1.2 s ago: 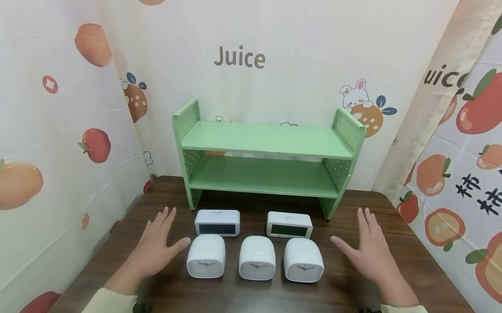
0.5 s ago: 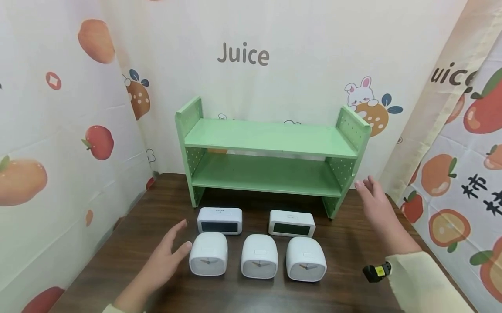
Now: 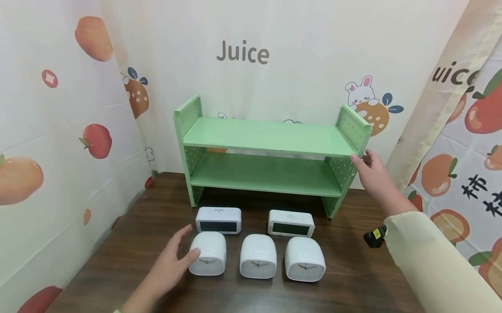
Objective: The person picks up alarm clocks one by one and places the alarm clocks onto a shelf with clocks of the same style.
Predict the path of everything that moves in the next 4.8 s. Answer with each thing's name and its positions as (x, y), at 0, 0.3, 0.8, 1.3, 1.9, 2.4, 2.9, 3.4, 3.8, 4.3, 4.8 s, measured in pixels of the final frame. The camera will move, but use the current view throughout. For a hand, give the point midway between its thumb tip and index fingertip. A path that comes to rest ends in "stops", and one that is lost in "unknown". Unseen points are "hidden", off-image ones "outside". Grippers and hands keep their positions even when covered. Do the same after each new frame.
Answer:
white square analog alarm clock: (208, 255) (208, 255) (207, 253) (207, 253) (207, 253) (207, 251) (211, 238) (211, 189) (209, 148) (222, 115) (223, 103)
left hand: (195, 237) (199, 242) (203, 243) (204, 243) (205, 242) (205, 241) (210, 227) (211, 178) (210, 133) (221, 100) (224, 89)

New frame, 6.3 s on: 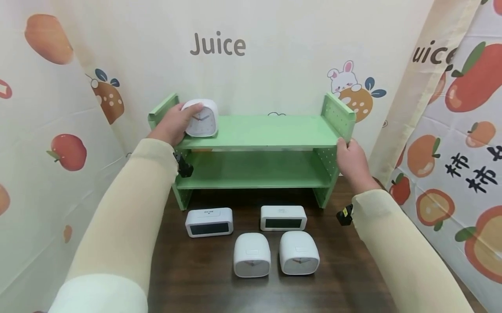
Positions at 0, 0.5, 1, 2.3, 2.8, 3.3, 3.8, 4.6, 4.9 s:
left hand: (201, 103) (181, 88) (172, 78) (225, 202) (224, 232) (237, 238) (245, 243) stops

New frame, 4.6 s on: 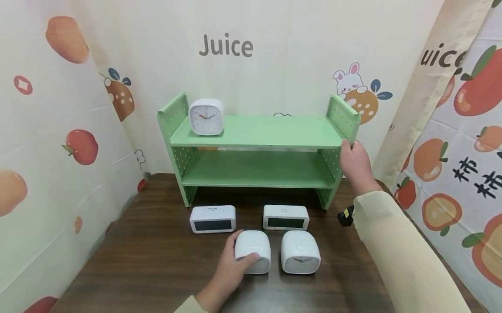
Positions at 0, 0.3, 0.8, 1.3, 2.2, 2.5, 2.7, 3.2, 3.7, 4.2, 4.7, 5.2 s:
white square analog alarm clock: (253, 252) (253, 252) (253, 250) (253, 240) (257, 174) (260, 156) (260, 141) (268, 119) (266, 107) (261, 109) (265, 117) (267, 118)
left hand: (249, 242) (249, 241) (249, 239) (250, 229) (254, 161) (258, 141) (259, 127) (268, 104) (266, 92) (261, 96) (265, 103) (268, 104)

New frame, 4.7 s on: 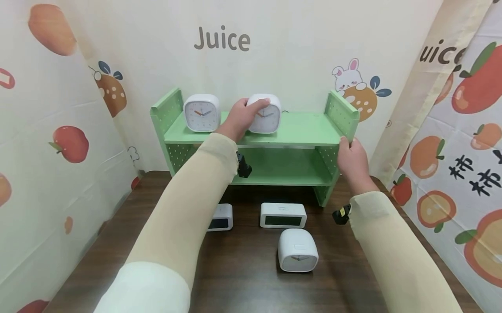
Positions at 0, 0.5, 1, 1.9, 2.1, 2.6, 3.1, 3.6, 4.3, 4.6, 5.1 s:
left hand: (263, 99) (266, 101) (266, 101) (258, 89) (252, 90) (183, 108) (153, 116) (164, 125) (168, 129) stops
right hand: (346, 135) (347, 135) (347, 136) (347, 136) (347, 136) (347, 135) (349, 139) (347, 168) (326, 210) (317, 222) (305, 236)

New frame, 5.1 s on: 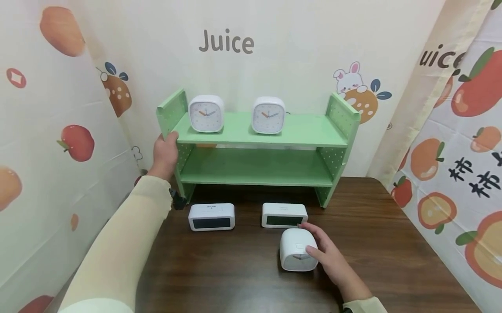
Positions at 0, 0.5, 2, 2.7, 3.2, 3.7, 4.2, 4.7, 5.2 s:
white square analog alarm clock: (299, 250) (299, 250) (297, 250) (308, 225) (316, 199) (324, 159) (318, 132) (315, 118) (312, 118)
right hand: (306, 236) (303, 240) (300, 239) (310, 213) (320, 185) (330, 144) (323, 116) (318, 102) (315, 103)

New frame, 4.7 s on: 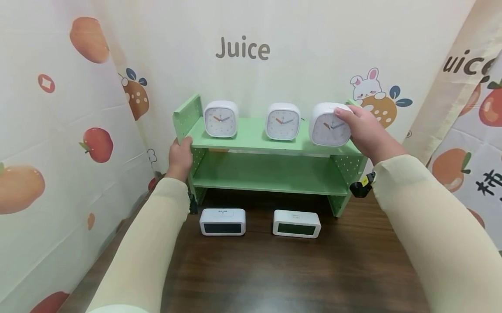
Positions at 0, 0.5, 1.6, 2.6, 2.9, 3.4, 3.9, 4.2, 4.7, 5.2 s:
right hand: (335, 108) (331, 109) (326, 109) (330, 108) (334, 107) (355, 118) (359, 151) (342, 171) (324, 199) (314, 212)

